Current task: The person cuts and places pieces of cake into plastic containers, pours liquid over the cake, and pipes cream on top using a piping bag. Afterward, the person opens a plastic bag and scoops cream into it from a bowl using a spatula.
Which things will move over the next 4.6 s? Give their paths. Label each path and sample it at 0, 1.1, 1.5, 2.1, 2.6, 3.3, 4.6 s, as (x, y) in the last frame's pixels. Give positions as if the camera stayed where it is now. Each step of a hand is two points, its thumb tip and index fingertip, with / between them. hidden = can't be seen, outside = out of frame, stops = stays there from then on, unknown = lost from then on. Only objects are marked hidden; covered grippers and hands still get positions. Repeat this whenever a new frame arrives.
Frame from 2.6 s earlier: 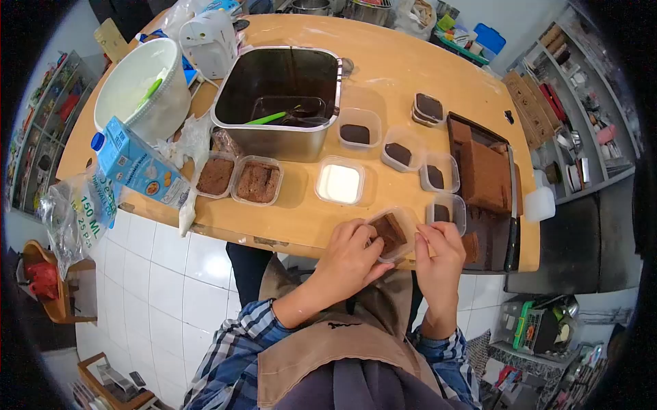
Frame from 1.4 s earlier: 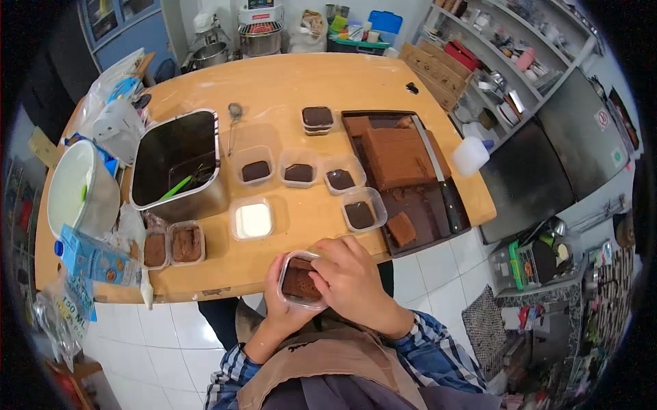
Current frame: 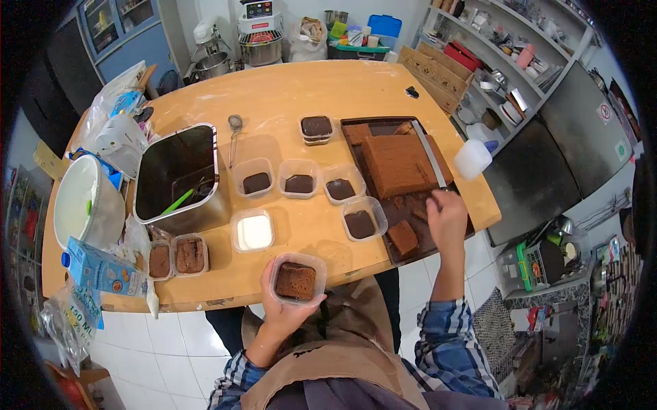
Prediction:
clear plastic container with chocolate cake: (297, 280) (307, 283) (304, 285) (301, 289) (302, 289) (309, 292) (303, 291)
thin strip of chocolate cake: hidden (344, 257) (332, 272) (295, 270) (296, 271) (308, 274) (300, 275)
left hand: (324, 298)/(276, 260) (333, 301)/(286, 261) (330, 299)/(282, 263) (329, 304)/(286, 264) (331, 305)/(287, 266) (333, 305)/(291, 268) (329, 304)/(280, 271)
right hand: (429, 203)/(434, 194) (354, 256)/(347, 223) (339, 275)/(333, 233) (316, 288)/(305, 271) (317, 283)/(304, 271) (329, 282)/(328, 277) (339, 294)/(318, 276)

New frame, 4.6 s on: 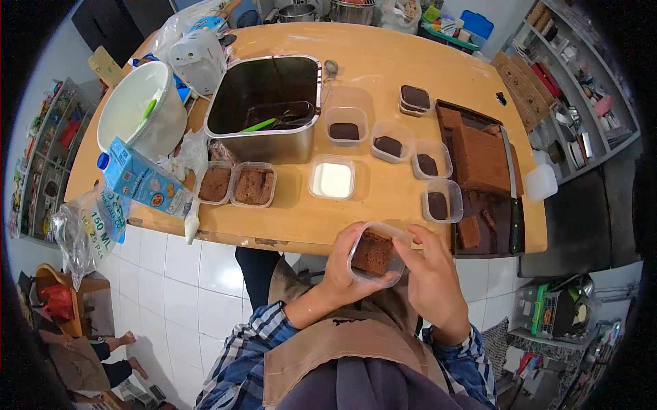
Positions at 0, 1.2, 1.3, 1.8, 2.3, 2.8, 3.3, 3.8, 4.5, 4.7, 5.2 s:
clear plastic container with chocolate cake: (376, 254) (380, 260) (381, 261) (379, 261) (377, 271) (378, 275) (378, 277) (379, 276) stops
thin strip of chocolate cake: (377, 237) (376, 241) (377, 241) (380, 242) (385, 251) (389, 258) (390, 260) (390, 259) stops
left hand: (391, 275)/(362, 227) (396, 281)/(372, 233) (395, 282)/(375, 232) (394, 285)/(376, 231) (387, 297)/(381, 240) (385, 305)/(386, 242) (383, 309)/(389, 245) (382, 308)/(388, 243) (383, 303)/(384, 240) stops
right hand: (411, 267)/(398, 243) (406, 268)/(388, 243) (408, 267)/(388, 241) (416, 272)/(396, 251) (386, 285)/(381, 256) (395, 313)/(388, 300) (388, 311)/(382, 294) (396, 307)/(388, 288) (403, 296)/(402, 278) (419, 295)/(416, 275) (414, 297)/(410, 276)

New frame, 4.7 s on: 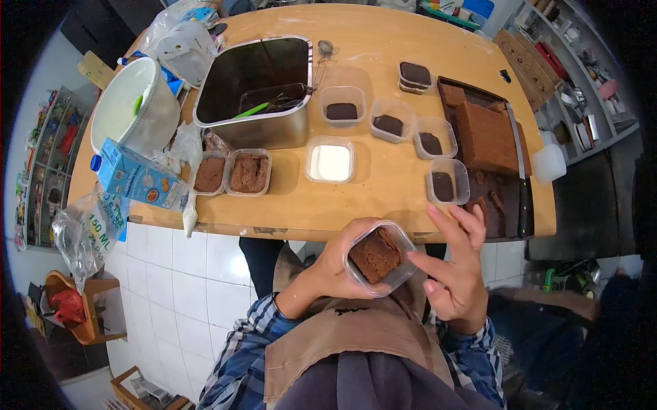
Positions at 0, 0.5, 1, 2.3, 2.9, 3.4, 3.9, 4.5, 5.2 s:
clear plastic container with chocolate cake: (379, 258) (380, 259) (334, 227) (312, 230) (324, 242) (331, 244) (333, 243) (333, 245) (343, 257)
thin strip of chocolate cake: (387, 239) (389, 242) (350, 218) (323, 221) hidden hidden hidden hidden hidden
clear plastic container of milk: (331, 161) (331, 161) (331, 161) (338, 178) (333, 217) (334, 219) (334, 220) (334, 220) (351, 203)
left hand: (386, 293)/(382, 224) (386, 295)/(384, 225) (335, 266)/(332, 195) (324, 257)/(299, 207) (335, 268)/(313, 212) (339, 271)/(319, 213) (339, 272)/(319, 213) (339, 274)/(320, 212) (345, 286)/(331, 227)
right hand: (423, 285)/(421, 263) (419, 287)/(414, 264) (459, 243)/(448, 221) (373, 170)/(369, 174) (374, 208)/(371, 206) (375, 213)/(374, 207) (376, 214)/(375, 205) (377, 213)/(375, 204) (392, 198)/(389, 195)

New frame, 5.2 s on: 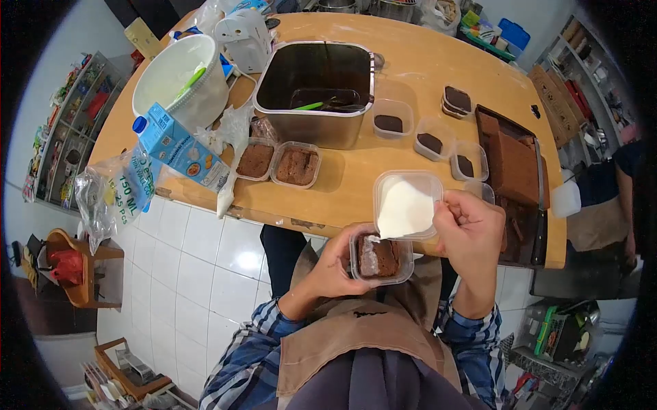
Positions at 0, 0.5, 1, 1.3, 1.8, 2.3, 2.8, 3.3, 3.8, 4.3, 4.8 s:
clear plastic container with chocolate cake: (381, 257) (377, 254) (372, 251) (368, 248) (368, 246) (370, 252) (370, 254) (343, 248) (329, 235) (332, 214) (340, 211)
clear plastic container of milk: (408, 205) (420, 208) (415, 219) (415, 226) (418, 228) (424, 217) (415, 204) (391, 172) (391, 165) stops
right hand: (439, 206)/(436, 204) (450, 211)/(447, 207) (447, 220)/(444, 215) (448, 228)/(446, 220) (450, 230)/(450, 222) (453, 220)/(453, 211) (444, 200)/(438, 207) (413, 174)/(408, 180) (409, 167)/(405, 175) (459, 229)/(460, 222) (472, 251)/(473, 244)

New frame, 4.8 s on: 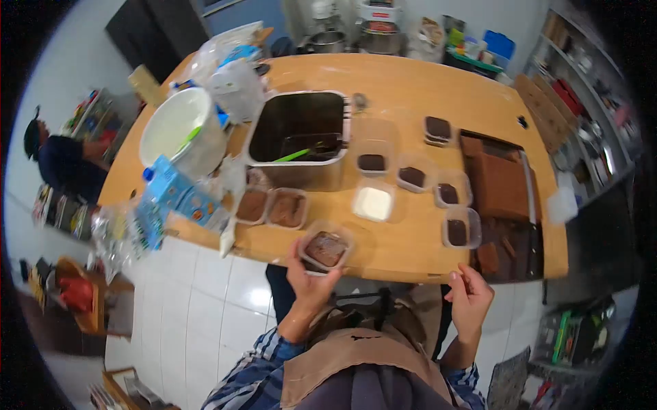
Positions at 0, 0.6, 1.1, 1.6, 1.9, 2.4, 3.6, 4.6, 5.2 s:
long knife with black handle: (532, 213) (532, 213) (534, 210) (523, 199) (514, 194) stops
square piece of chocolate cake: hidden hidden hidden hidden hidden hidden (465, 227) (409, 226) (506, 186)
left hand: (340, 265)/(300, 238) (336, 262)/(301, 237) (343, 256)/(304, 233) (343, 256)/(304, 233) (342, 256)/(301, 233) (342, 260)/(301, 235) (343, 267)/(310, 228) (340, 269)/(308, 221) (340, 269)/(306, 223)
right hand: (456, 275)/(458, 268) (525, 266)/(529, 263) (529, 241)/(539, 237) (521, 229)/(528, 227) (532, 175)/(540, 175) (508, 161)/(509, 151) (454, 256)/(499, 175) (405, 253)/(430, 186) (499, 191)/(522, 170)

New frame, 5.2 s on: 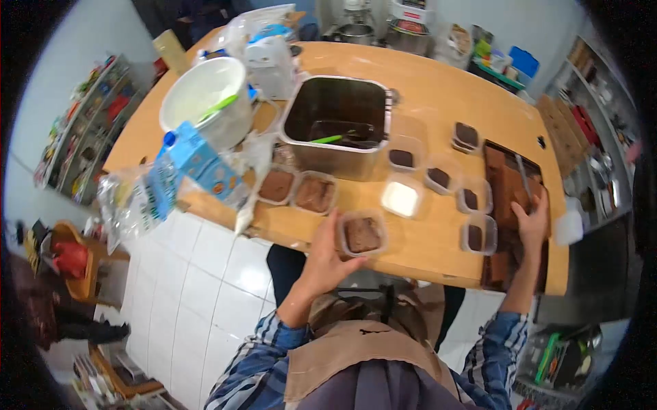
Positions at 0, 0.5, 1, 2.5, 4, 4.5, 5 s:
piping bag of white cream: (255, 182) (255, 182) (255, 183) (244, 191) (249, 207) (415, 234) (438, 251)
left hand: (362, 261)/(335, 209) (250, 228)/(228, 218) (247, 217)/(235, 212) (236, 224)/(227, 222) (259, 274)/(247, 283) (344, 284)/(341, 269) (373, 284)/(371, 271)
right hand: (516, 204)/(539, 187) (549, 240)/(560, 227) (523, 248)/(532, 236) (329, 256)/(328, 239) (238, 215)/(249, 183) (340, 274)/(330, 261) (400, 256)/(382, 271)

